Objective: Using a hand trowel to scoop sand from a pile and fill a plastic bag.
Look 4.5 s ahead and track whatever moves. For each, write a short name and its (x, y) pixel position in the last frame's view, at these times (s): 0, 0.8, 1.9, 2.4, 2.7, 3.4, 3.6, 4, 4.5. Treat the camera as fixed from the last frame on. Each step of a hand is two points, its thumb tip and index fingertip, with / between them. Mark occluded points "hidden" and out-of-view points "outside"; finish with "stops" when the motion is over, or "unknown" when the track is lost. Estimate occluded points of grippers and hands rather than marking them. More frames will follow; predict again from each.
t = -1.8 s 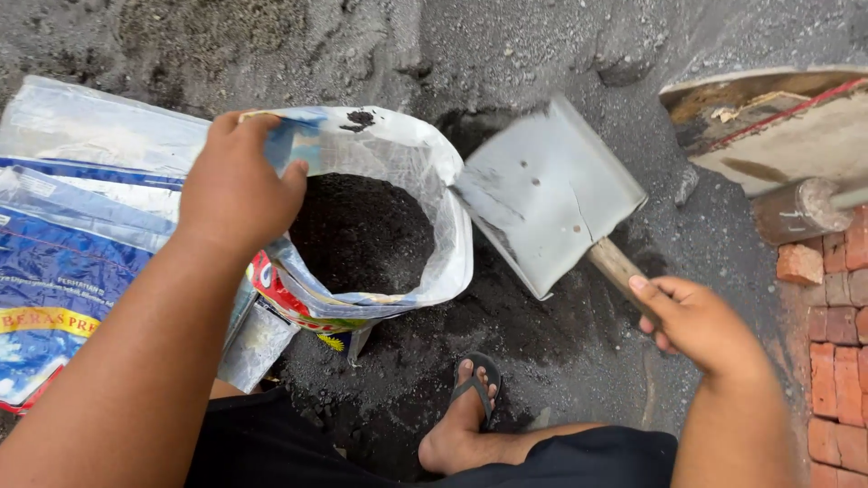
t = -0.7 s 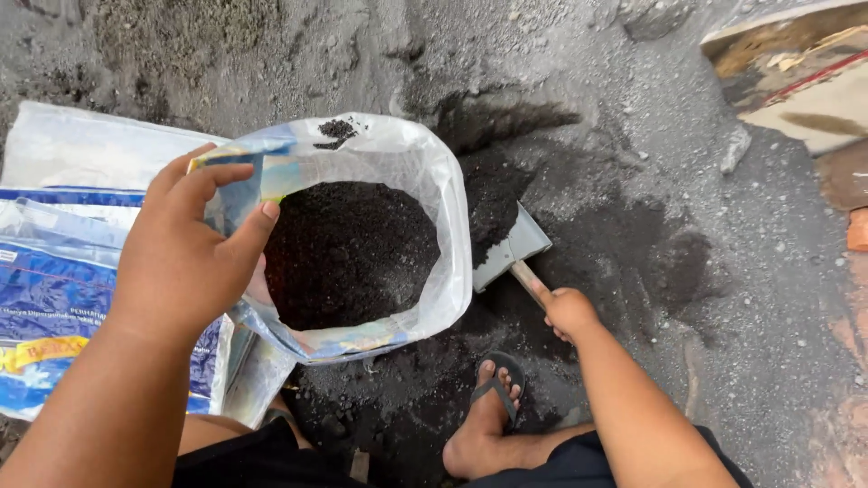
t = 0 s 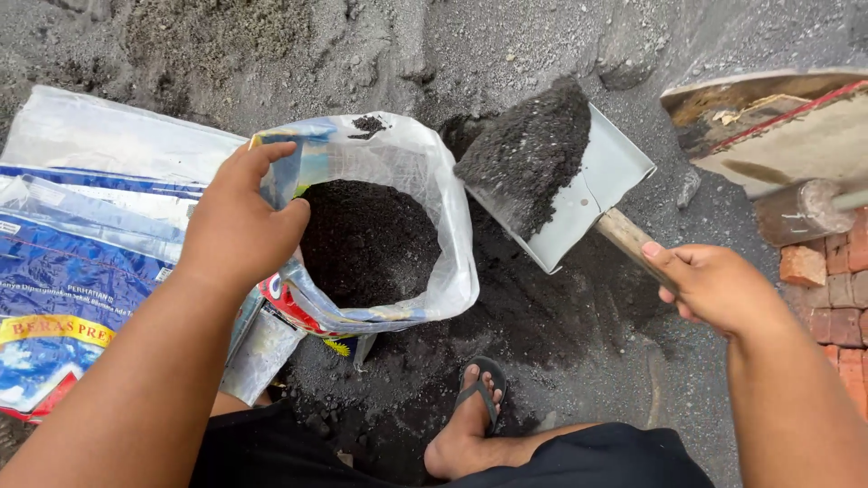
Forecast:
gray scoop trowel with wooden handle: (567, 187) (452, 220) (568, 268) (543, 293) (505, 267) (521, 241) (542, 207) (502, 184) (445, 173)
open printed plastic sack of sand: (366, 237) (363, 254) (367, 240) (375, 234) (379, 227) (384, 235) (383, 239) (371, 241) (370, 246)
left hand: (290, 210)/(288, 153) (307, 185)/(285, 149) (284, 179)/(275, 136) (289, 185)/(280, 149) (314, 187)/(306, 151) (325, 213)/(328, 141) (325, 211)/(327, 141) (321, 207)/(321, 136) (299, 210)/(306, 126)
right hand: (649, 246)/(669, 299) (553, 260)/(619, 270) (612, 320)/(620, 356) (573, 330)/(588, 358) (524, 301)/(535, 322) (553, 286)/(556, 307) (586, 263)/(589, 280) (587, 232)/(626, 243) (560, 229)/(627, 225)

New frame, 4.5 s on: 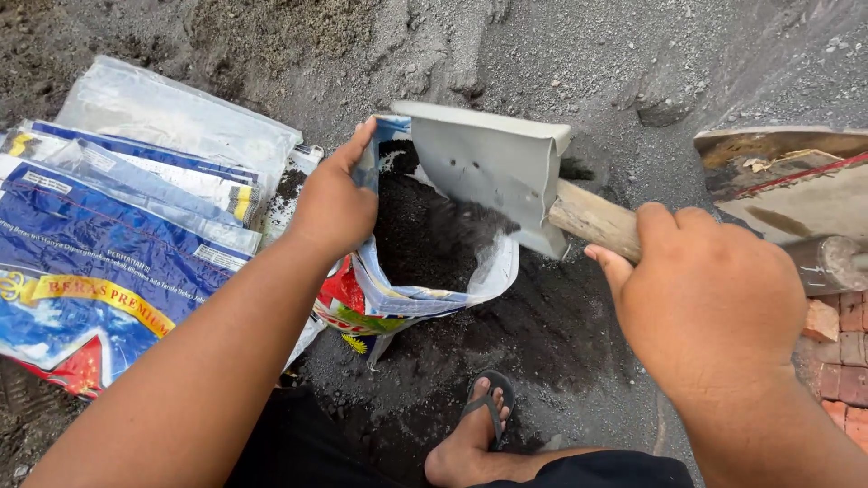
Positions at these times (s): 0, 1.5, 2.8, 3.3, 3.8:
gray scoop trowel with wooden handle: (502, 183) (538, 304) (577, 194) (509, 193) (492, 170)
open printed plastic sack of sand: (414, 244) (425, 234) (429, 230) (419, 239) (424, 235)
left hand: (354, 200)/(371, 124) (361, 217)/(374, 151) (363, 221)/(386, 160) (360, 212)/(374, 151) (358, 211)/(367, 157)
right hand: (607, 248)/(673, 251) (546, 330)/(559, 356) (641, 272)/(665, 289) (625, 254)/(655, 241) (650, 222)/(673, 201)

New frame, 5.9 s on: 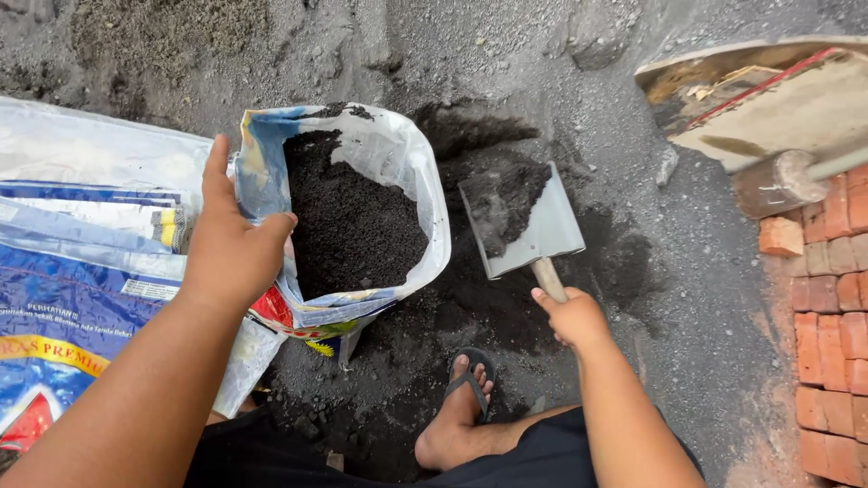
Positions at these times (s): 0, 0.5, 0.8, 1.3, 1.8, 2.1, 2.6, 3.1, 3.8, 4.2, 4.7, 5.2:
gray scoop trowel with wooden handle: (525, 226) (510, 155) (424, 157) (409, 164) (397, 169) (420, 153) (391, 142) (487, 124) (520, 243) (477, 175) (477, 144) (512, 192)
open printed plastic sack of sand: (347, 228) (346, 231) (344, 234) (333, 234) (344, 231) (348, 230) (347, 231) (337, 229) (346, 218) (359, 217) (365, 212) (355, 211)
left hand: (280, 225)/(215, 142) (270, 221)/(269, 144) (269, 220)/(252, 144) (244, 210)/(218, 126) (261, 216)/(211, 140) (272, 212)/(215, 146) (246, 208)/(242, 142) (256, 216)/(260, 153) (274, 209)/(263, 162) (284, 215)/(276, 173) (289, 223)/(278, 170) (300, 210)/(247, 143)
right hand: (539, 293)/(548, 310) (579, 250)/(600, 232) (520, 239)/(541, 196) (543, 251)/(542, 195) (545, 230)/(538, 178) (587, 210)/(573, 152) (529, 206)/(524, 168) (556, 229)/(576, 189) (541, 295)/(552, 305) (487, 225)/(497, 239) (488, 196)/(496, 216) (538, 257)/(551, 260)

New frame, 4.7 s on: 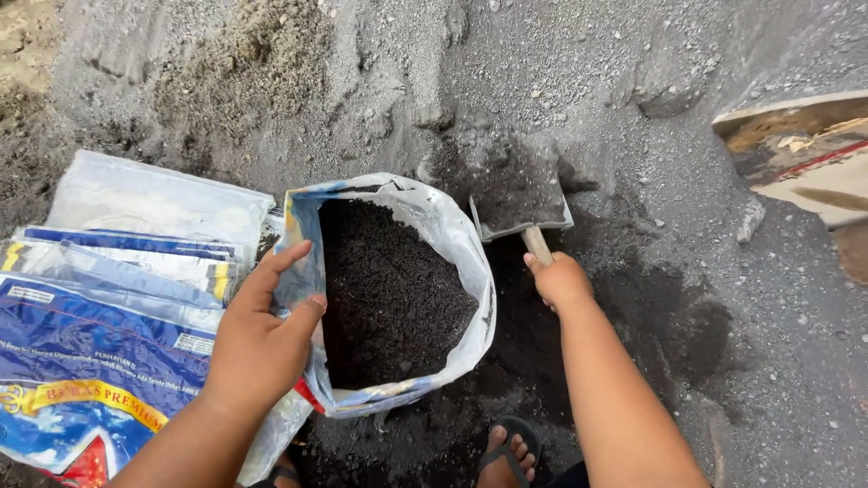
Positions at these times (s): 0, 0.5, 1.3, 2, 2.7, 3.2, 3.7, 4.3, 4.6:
gray scoop trowel with wooden handle: (521, 201) (558, 253) (550, 278) (400, 254) (588, 181) (604, 326) (538, 260) (558, 238) (586, 216)
open printed plastic sack of sand: (393, 296) (381, 299) (379, 312) (380, 331) (364, 303) (371, 294) (378, 290) (378, 289) (372, 301)
left hand: (315, 311)/(308, 252) (323, 306)/(277, 232) (330, 340)/(307, 249) (307, 345)/(266, 254) (420, 392)/(395, 344) (413, 391)/(375, 391) (409, 391)/(396, 384) (382, 353)/(375, 340) (338, 316)/(303, 270)
right hand: (532, 256)/(540, 276) (586, 329)/(602, 329) (653, 373)/(669, 354) (586, 315)/(575, 254) (670, 313)/(692, 281) (624, 384)/(641, 405) (545, 305)/(556, 321) (570, 304)/(582, 321) (624, 306)/(650, 324)

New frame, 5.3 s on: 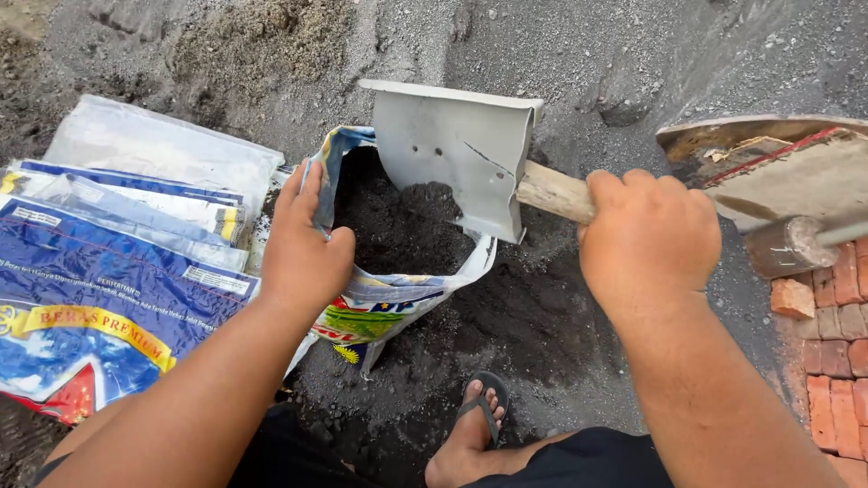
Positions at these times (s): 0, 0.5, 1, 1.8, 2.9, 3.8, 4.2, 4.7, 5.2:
gray scoop trowel with wooden handle: (468, 165) (579, 201) (595, 357) (530, 314) (555, 206) (464, 177) (491, 173) (566, 250) (493, 333)
open printed plastic sack of sand: (400, 247) (404, 233) (393, 223) (400, 220) (402, 238) (402, 241) (404, 238) (404, 230) (402, 222)
left hand: (335, 235)/(314, 166) (344, 234)/(314, 168) (333, 237)/(301, 175) (341, 245)/(318, 177) (346, 235)/(316, 171) (349, 232)/(313, 165) (349, 234)/(315, 167) (358, 235)/(320, 165) (357, 239)/(319, 166)
right hand: (595, 226)/(612, 206) (620, 293)/(634, 286) (668, 412)/(661, 409) (558, 363)/(566, 364) (620, 281)/(638, 282) (621, 208)/(625, 193) (634, 216)/(643, 202) (586, 325)/(603, 325) (540, 380)/(546, 379)

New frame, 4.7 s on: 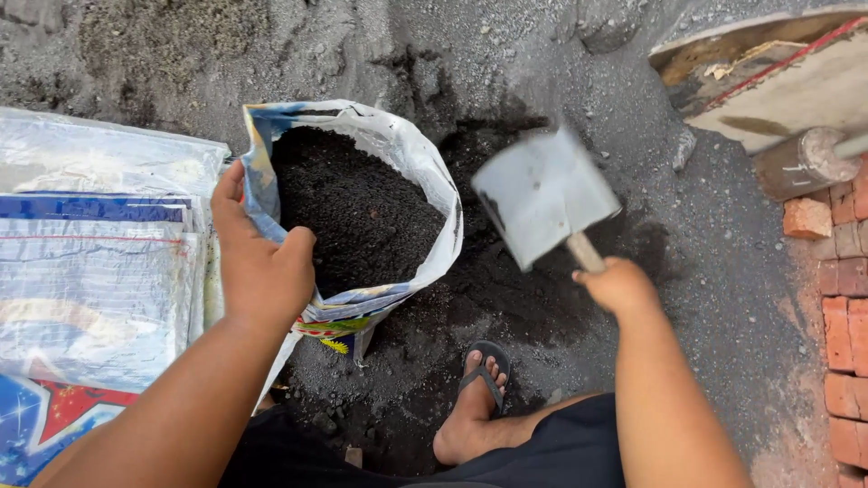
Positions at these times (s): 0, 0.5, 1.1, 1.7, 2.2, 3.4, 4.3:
gray scoop trowel with wooden handle: (549, 203) (486, 297) (484, 272) (561, 211) (473, 156) (585, 222) (521, 281)
left hand: (299, 235)/(237, 160) (299, 240)/(234, 163) (305, 239)/(245, 162) (312, 235)/(260, 158) (293, 235)/(255, 147) (277, 221)/(235, 171) (266, 228)/(224, 179)
right hand: (578, 281)/(596, 277) (538, 339)/(545, 336) (516, 316)/(530, 314) (595, 287)/(611, 282) (579, 215)/(592, 189) (636, 297)/(651, 289) (557, 331)/(559, 331)

